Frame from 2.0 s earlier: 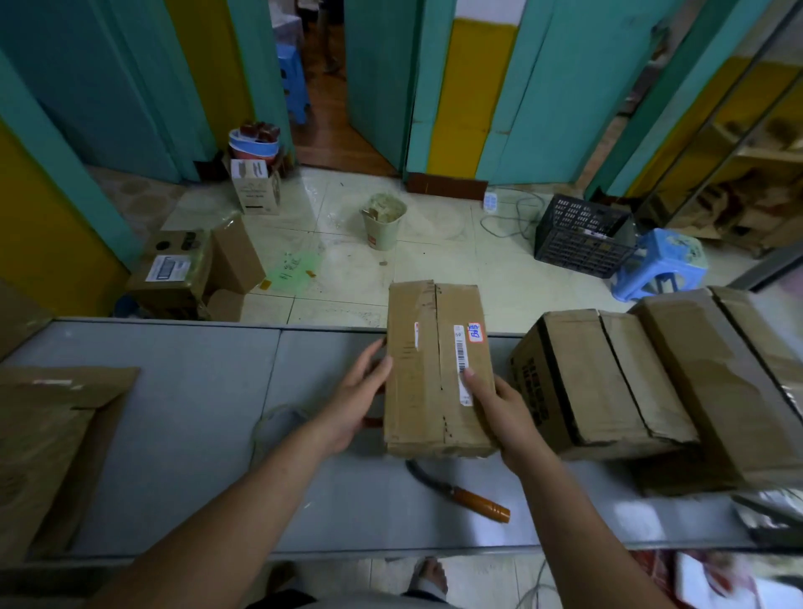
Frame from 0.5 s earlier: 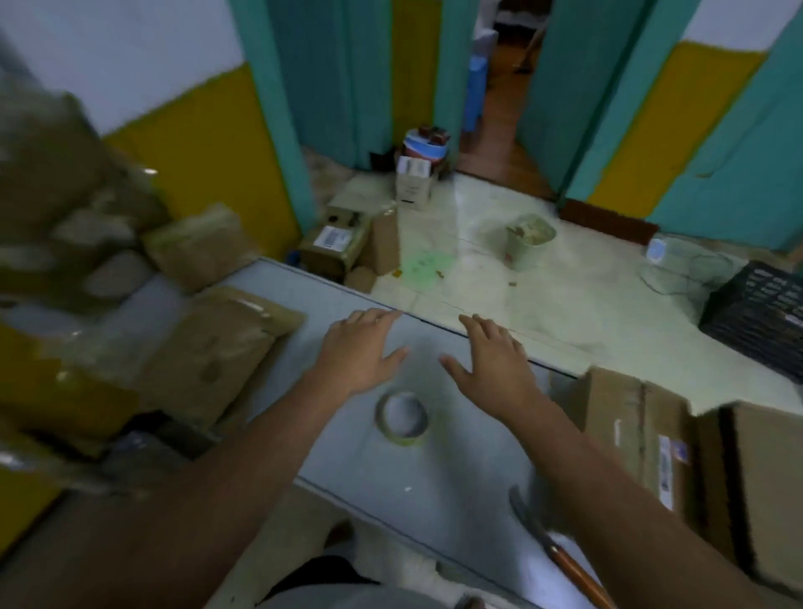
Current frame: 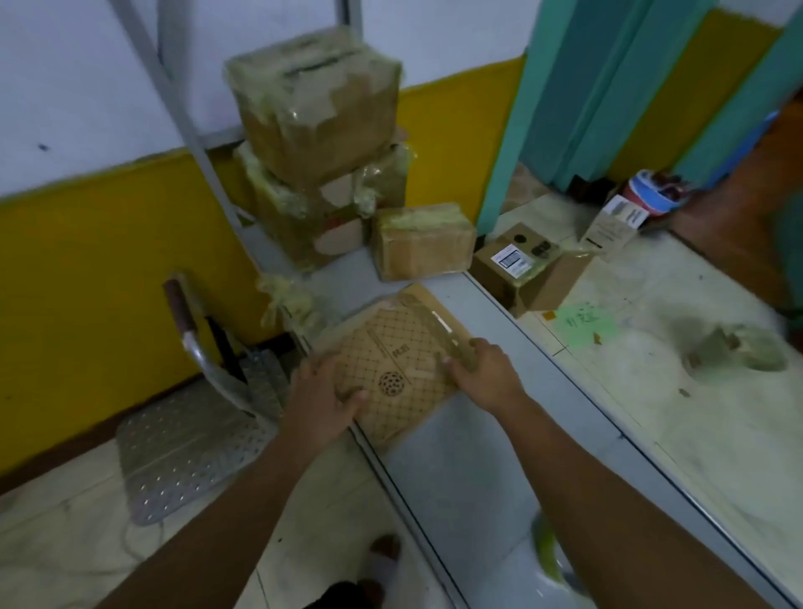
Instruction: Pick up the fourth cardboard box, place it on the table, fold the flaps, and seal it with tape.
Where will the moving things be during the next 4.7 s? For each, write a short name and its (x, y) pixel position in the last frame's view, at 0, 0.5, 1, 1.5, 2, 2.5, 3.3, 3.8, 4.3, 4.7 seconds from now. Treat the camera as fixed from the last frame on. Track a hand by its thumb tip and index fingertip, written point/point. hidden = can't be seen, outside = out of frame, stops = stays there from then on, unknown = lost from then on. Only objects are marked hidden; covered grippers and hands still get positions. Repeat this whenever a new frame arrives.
small lattice-patterned cardboard box: (394, 364) (399, 360) (583, 396) outside outside outside outside outside outside outside
left hand: (366, 390)/(342, 357) (361, 363)/(355, 352) (528, 352)/(518, 324) outside outside outside/(745, 524) outside outside (800, 606)/(773, 550) (790, 603)/(798, 594)
right hand: (441, 357)/(468, 348) (438, 325)/(461, 335) (683, 461)/(676, 439) outside outside outside outside outside outside outside

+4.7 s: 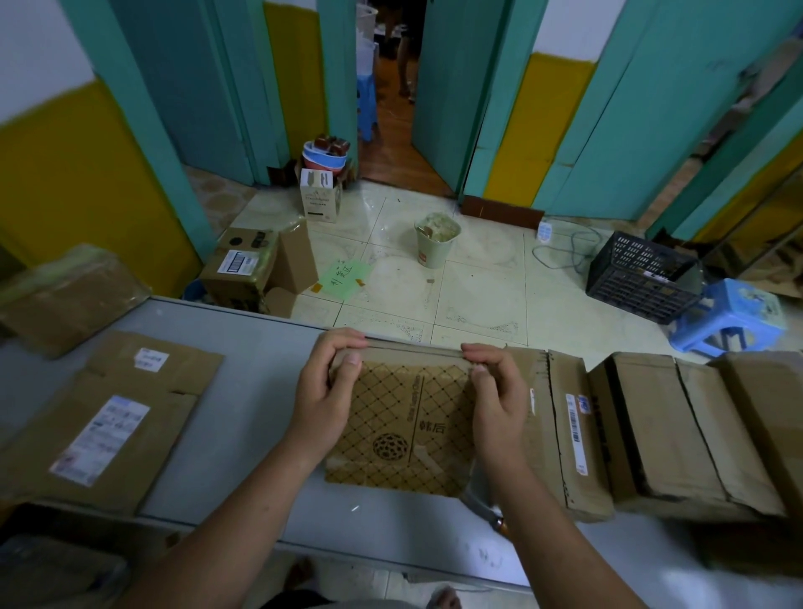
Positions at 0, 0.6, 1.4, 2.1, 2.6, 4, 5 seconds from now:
small lattice-patterned cardboard box: (403, 418) (410, 416) (437, 388) (448, 388) (446, 386) (448, 390) (434, 391)
left hand: (356, 353)/(368, 346) (391, 392)/(389, 352) (387, 372)/(394, 387) (406, 362)/(409, 388) (405, 334)/(418, 340) (407, 358)/(414, 356) (370, 397)/(368, 374)
right hand: (479, 368)/(465, 354) (488, 374)/(475, 361) (480, 378)/(499, 356) (483, 425)/(502, 361) (476, 419)/(492, 362) (496, 386)/(493, 367) (468, 383)/(468, 351)

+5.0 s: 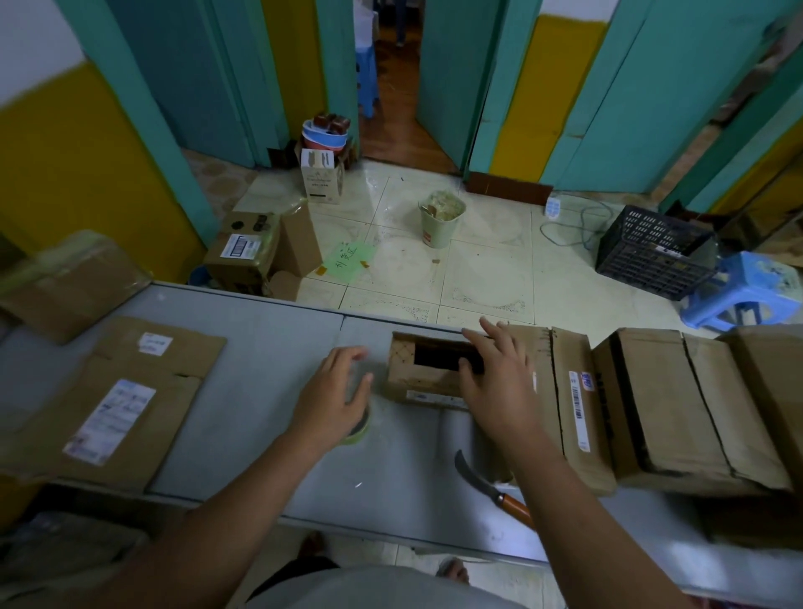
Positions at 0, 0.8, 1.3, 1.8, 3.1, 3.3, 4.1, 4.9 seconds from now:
small lattice-patterned cardboard box: (433, 370) (440, 370) (436, 379) (428, 379) (449, 386) stops
yellow-green tape roll: (351, 424) (344, 409) (340, 403) (357, 331) (437, 324) (435, 323) (436, 327) (433, 329)
left hand: (369, 377)/(367, 354) (356, 430)/(354, 428) (346, 422)/(356, 416) (358, 353)/(362, 336) (436, 351)/(451, 336) (432, 349)/(449, 333) stops
right hand: (467, 362)/(467, 329) (457, 390)/(454, 334) (441, 396)/(449, 326) (437, 371)/(444, 339) (472, 339)/(468, 333) (479, 334)/(480, 325) (470, 342)/(466, 341) (462, 353)/(465, 338)

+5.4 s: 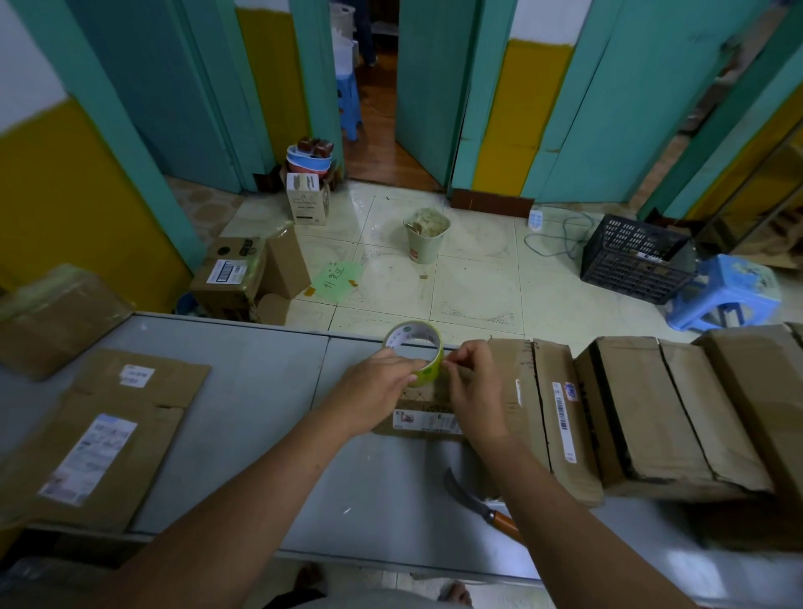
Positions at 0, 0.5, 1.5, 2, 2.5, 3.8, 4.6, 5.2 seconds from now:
yellow-green tape roll: (413, 350) (412, 348) (416, 346) (406, 349) (391, 350) (364, 385) (377, 385) (381, 385)
left hand: (407, 374)/(428, 361) (414, 363)/(430, 351) (426, 361)/(412, 367) (411, 363)/(394, 361) (411, 341)/(373, 353) (412, 376)/(380, 381) (421, 382)/(388, 385) (419, 383)/(395, 382)
right hand: (450, 367)/(455, 363) (452, 378)/(458, 372) (447, 380)/(445, 380) (461, 368)/(459, 373) (470, 361)/(467, 364) (497, 381)/(499, 395) (496, 397)/(492, 402) (497, 392)/(496, 407)

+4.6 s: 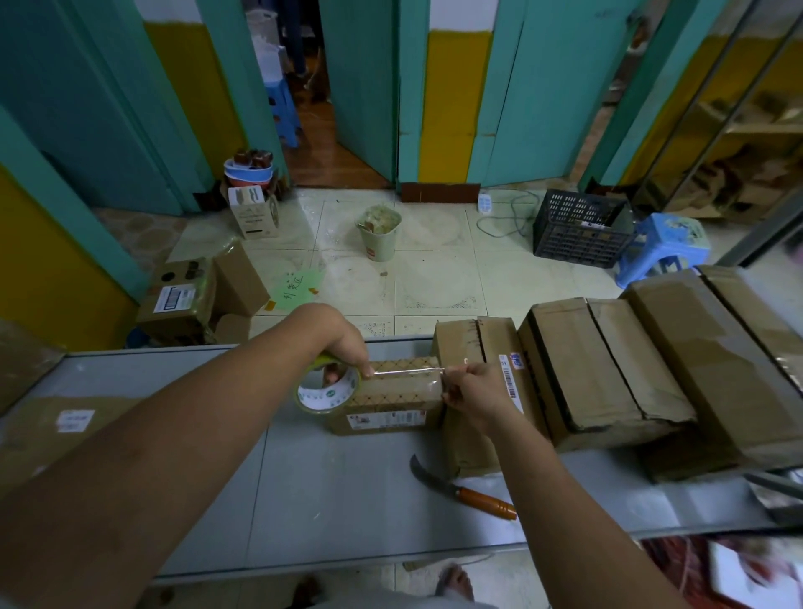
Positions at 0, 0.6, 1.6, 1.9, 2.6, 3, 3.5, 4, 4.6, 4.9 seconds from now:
small lattice-patterned cardboard box: (389, 396) (389, 396) (389, 393) (388, 394) (384, 399) (384, 399) (383, 395) (381, 394) (378, 393) (376, 385)
yellow-green tape roll: (326, 385) (329, 385) (332, 383) (331, 385) (334, 389) (326, 377) (279, 383) (262, 407) (280, 421) (288, 443)
left hand: (370, 375)/(337, 384) (368, 376)/(343, 379) (369, 370)/(348, 374) (366, 376)/(346, 377) (358, 351)/(338, 373) (343, 361)/(325, 378) (308, 369)/(265, 378) (303, 386)/(255, 381) (312, 396)/(277, 411) (302, 417)/(277, 441)
right hand: (445, 377)/(443, 383) (446, 372)/(447, 387) (430, 381)/(424, 378) (423, 372)/(426, 372) (401, 352)/(398, 354) (402, 349)/(402, 363) (405, 352)/(407, 366) (403, 352)/(406, 372) (393, 350)/(397, 373) (373, 334)/(380, 350)

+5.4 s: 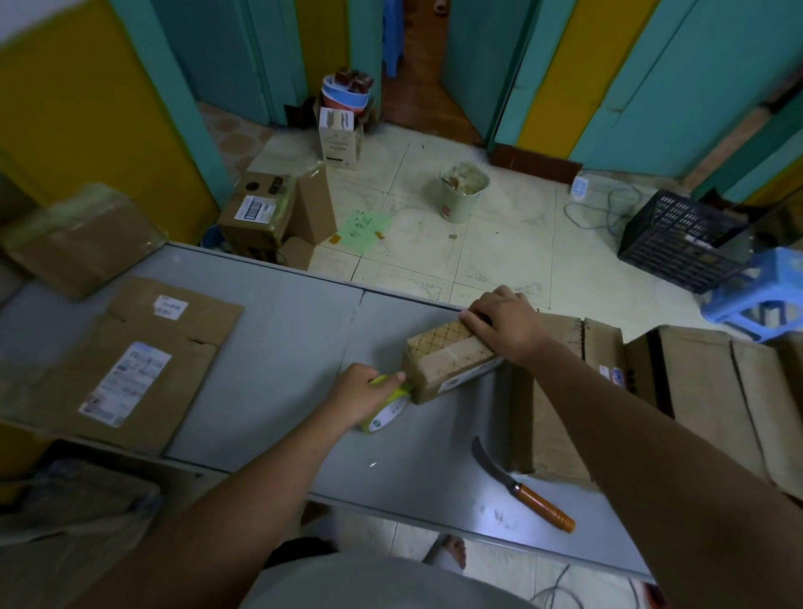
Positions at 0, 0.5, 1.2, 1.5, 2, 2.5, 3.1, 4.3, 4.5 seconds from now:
small lattice-patterned cardboard box: (452, 359) (450, 362) (463, 353) (465, 351) (465, 351) (463, 352) (461, 346) (453, 330) (459, 332)
yellow-green tape roll: (384, 404) (378, 409) (377, 410) (373, 406) (363, 418) (360, 421) (357, 419) (354, 425) (367, 433)
curved knife with orange wooden handle: (518, 490) (518, 490) (518, 488) (492, 492) (425, 407) (409, 404) (448, 462) (455, 467) (455, 467)
left hand: (403, 376)/(377, 396) (405, 375)/(426, 330) (399, 378)/(418, 327) (397, 373)/(421, 333) (409, 388)/(423, 329) (395, 396)/(421, 332) (393, 399)/(421, 333) (395, 401)/(419, 338) (410, 409)/(435, 350)
right hand: (464, 312)/(468, 320) (487, 321)/(488, 318) (534, 519)/(537, 497) (501, 515)/(498, 502) (437, 429)/(435, 427) (414, 406)/(421, 427) (461, 477)/(458, 459) (423, 371)/(422, 356) (448, 379)/(443, 362)

